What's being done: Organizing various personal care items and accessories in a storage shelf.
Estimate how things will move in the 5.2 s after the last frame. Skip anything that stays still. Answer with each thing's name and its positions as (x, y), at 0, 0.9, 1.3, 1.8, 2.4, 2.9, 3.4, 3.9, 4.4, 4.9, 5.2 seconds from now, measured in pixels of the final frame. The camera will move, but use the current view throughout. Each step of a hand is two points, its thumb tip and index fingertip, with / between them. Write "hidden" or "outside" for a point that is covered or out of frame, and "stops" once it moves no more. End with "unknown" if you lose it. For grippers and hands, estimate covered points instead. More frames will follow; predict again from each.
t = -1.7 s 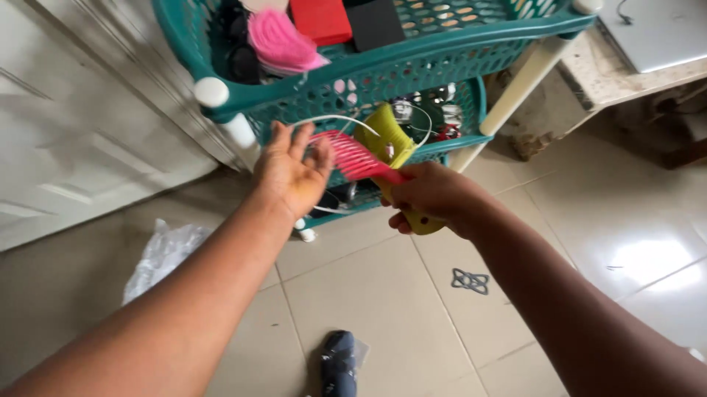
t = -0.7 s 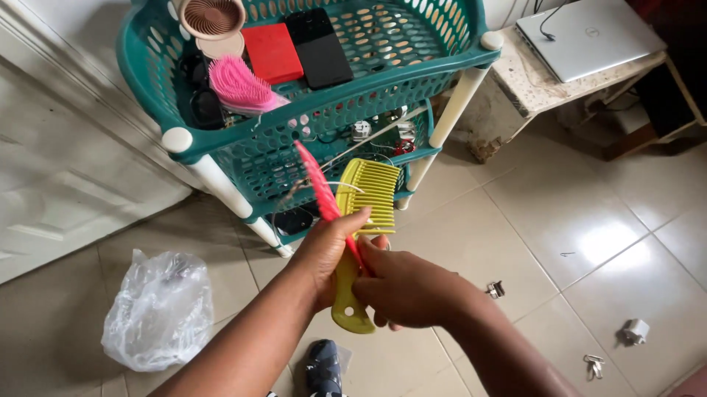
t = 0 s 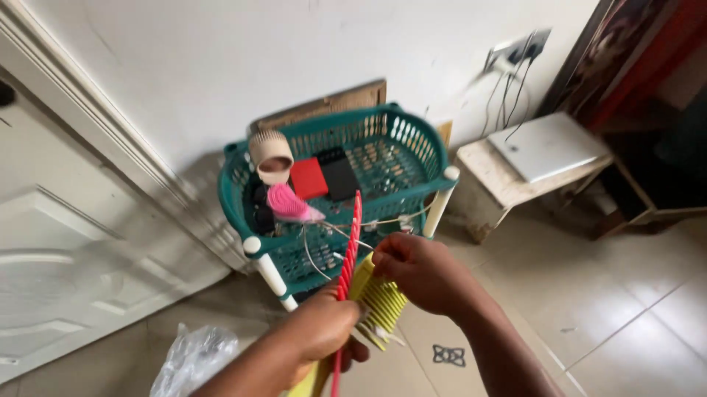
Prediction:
red wide-tooth comb: (347, 273) (273, 242) outside outside outside hidden hidden hidden hidden hidden hidden
yellow-green wide-tooth comb: (359, 309) (286, 362) outside outside outside outside hidden hidden hidden hidden hidden
thin white cable: (359, 240) (526, 344) outside hidden hidden hidden hidden hidden hidden hidden hidden
left hand: (361, 308)/(378, 297) outside/(340, 282) outside unknown
right hand: (381, 256)/(381, 259) (477, 131)/(447, 163) unknown

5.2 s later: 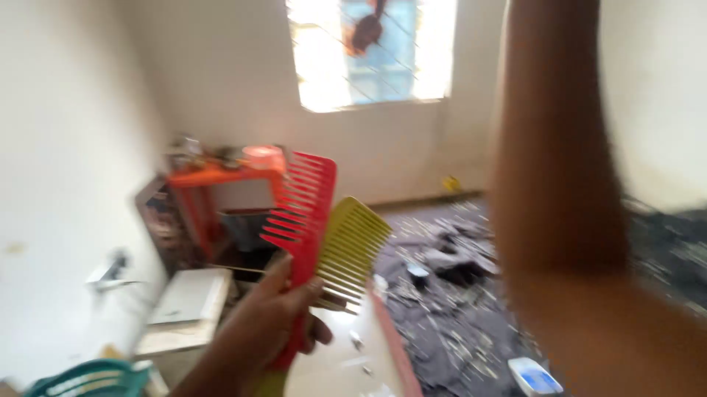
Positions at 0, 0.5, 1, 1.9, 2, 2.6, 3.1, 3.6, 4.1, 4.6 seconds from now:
red wide-tooth comb: (305, 256) (246, 246) (230, 293) outside outside outside outside outside outside outside
yellow-green wide-tooth comb: (331, 281) (274, 270) (259, 315) outside outside outside outside outside outside outside
left hand: (325, 272)/(326, 264) (267, 269)/(273, 259) (253, 316)/(256, 299) outside outside outside outside outside outside outside
right hand: (313, 53)/(313, 48) (266, 184)/(264, 168) (255, 240)/(250, 232) outside outside outside outside outside outside outside

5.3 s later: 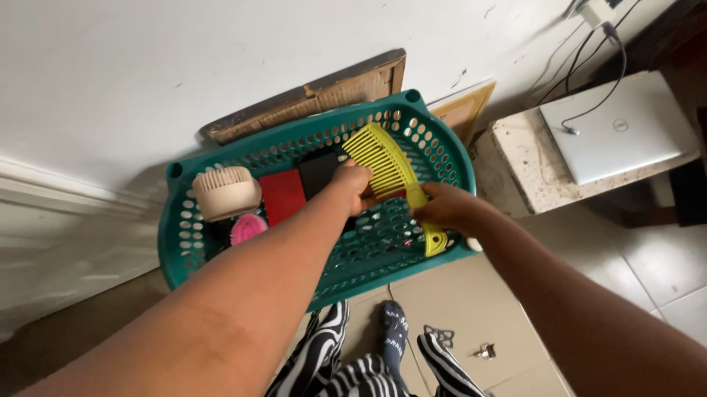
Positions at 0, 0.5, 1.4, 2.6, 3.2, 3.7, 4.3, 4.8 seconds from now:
red wide-tooth comb: (395, 194) (402, 205) (394, 211) (394, 211) (394, 211) (394, 211) (394, 211) (390, 192)
yellow-green wide-tooth comb: (407, 182) (401, 184) (402, 185) outside outside outside (350, 271) (380, 178)
left hand: (372, 170)/(373, 160) (371, 181)/(370, 172) (254, 78)/(373, 77) outside outside outside (327, 253)/(340, 244) (345, 215)/(352, 216)
right hand: (408, 215)/(409, 203) (406, 214)/(424, 179) (424, 230)/(400, 214) unknown

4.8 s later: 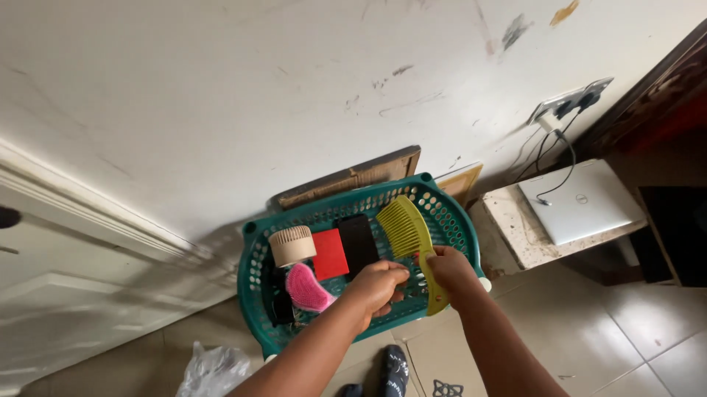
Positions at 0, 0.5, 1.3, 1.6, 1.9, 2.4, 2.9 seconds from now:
red wide-tooth comb: (427, 256) (420, 244) (442, 196) (415, 284) hidden hidden hidden
yellow-green wide-tooth comb: (421, 245) (408, 244) (403, 239) (396, 273) (399, 281) (397, 299) (397, 299)
left hand: (406, 274)/(409, 275) (409, 267)/(412, 271) (414, 256)/(406, 250) (392, 296)/(391, 279) (386, 304)/(383, 273) (396, 260)/(393, 249) (338, 321)/(339, 312)
right hand: (426, 254)/(420, 257) (407, 269)/(436, 249) (383, 274)/(380, 267) (422, 273)/(420, 270) (428, 267)/(428, 261) (434, 246)/(432, 239) (439, 316)/(434, 299)

